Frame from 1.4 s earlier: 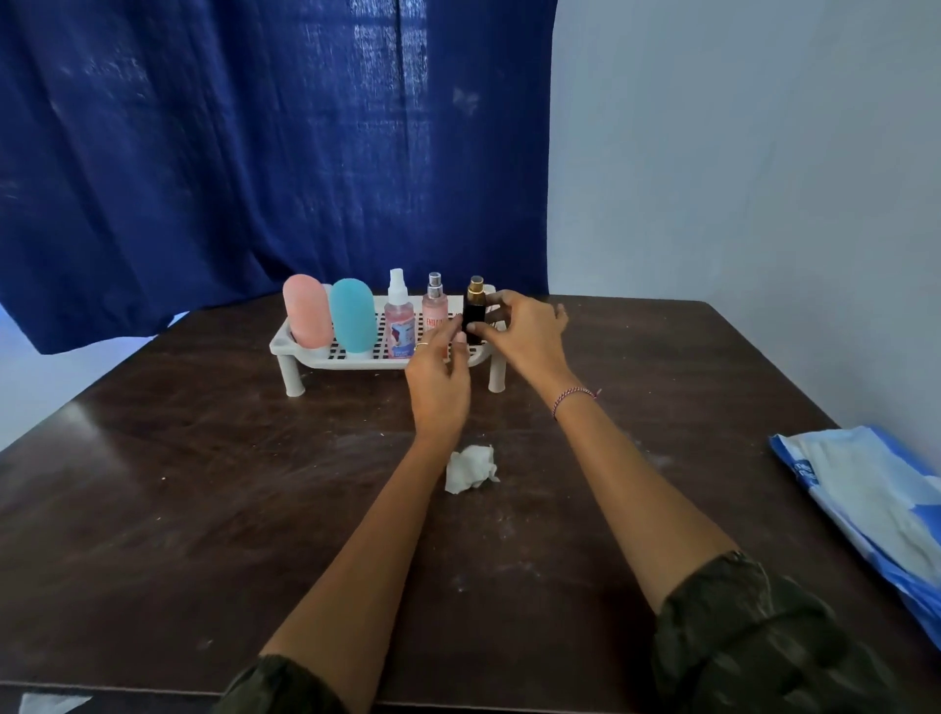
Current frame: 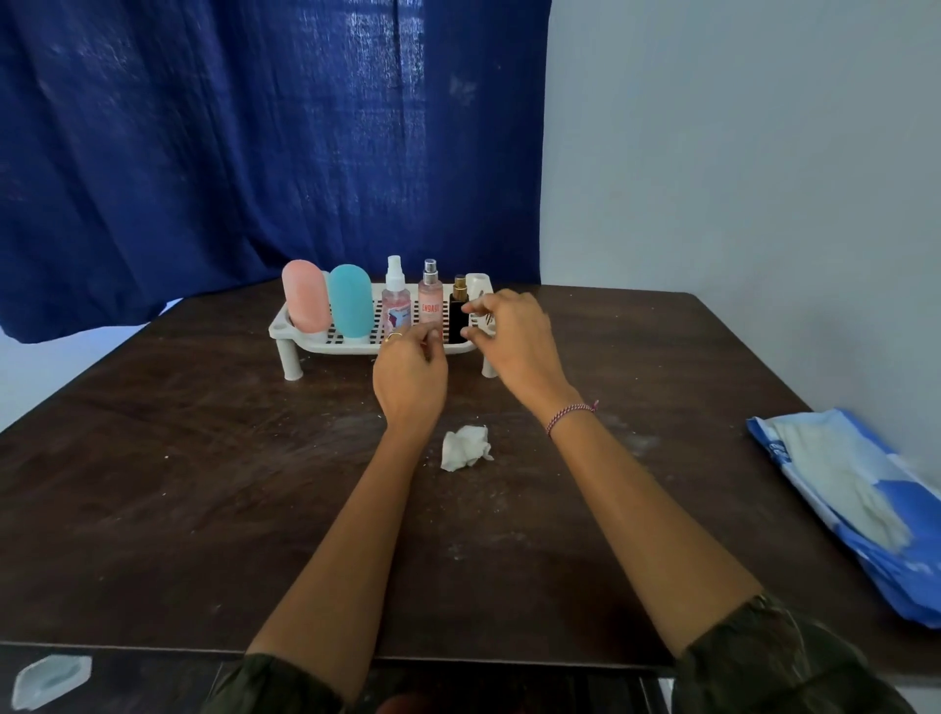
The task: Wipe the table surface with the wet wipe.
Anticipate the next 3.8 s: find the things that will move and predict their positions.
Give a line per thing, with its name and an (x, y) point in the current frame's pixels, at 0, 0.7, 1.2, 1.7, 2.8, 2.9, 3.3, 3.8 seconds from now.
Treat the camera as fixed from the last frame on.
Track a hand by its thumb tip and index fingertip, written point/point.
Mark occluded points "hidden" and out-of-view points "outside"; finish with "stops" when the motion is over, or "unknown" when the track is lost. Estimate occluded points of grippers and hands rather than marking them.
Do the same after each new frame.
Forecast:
crumpled white wet wipe: (466, 448) (476, 441) (508, 458) (530, 469) (643, 475) (655, 473) (729, 486) (768, 497)
left hand: (431, 331)/(430, 322) (440, 426)/(450, 416) (500, 466)/(493, 444) (507, 467)/(489, 451) (631, 465)/(614, 442) (649, 480)/(635, 444) (727, 493)/(724, 461) (759, 493)/(761, 465)
right hand: (463, 329)/(466, 306) (480, 431)/(484, 431) (535, 426)/(529, 430) (561, 441)/(568, 440) (670, 491)/(654, 471) (691, 496)/(673, 463) (756, 484)/(749, 453) (794, 496)/(783, 464)

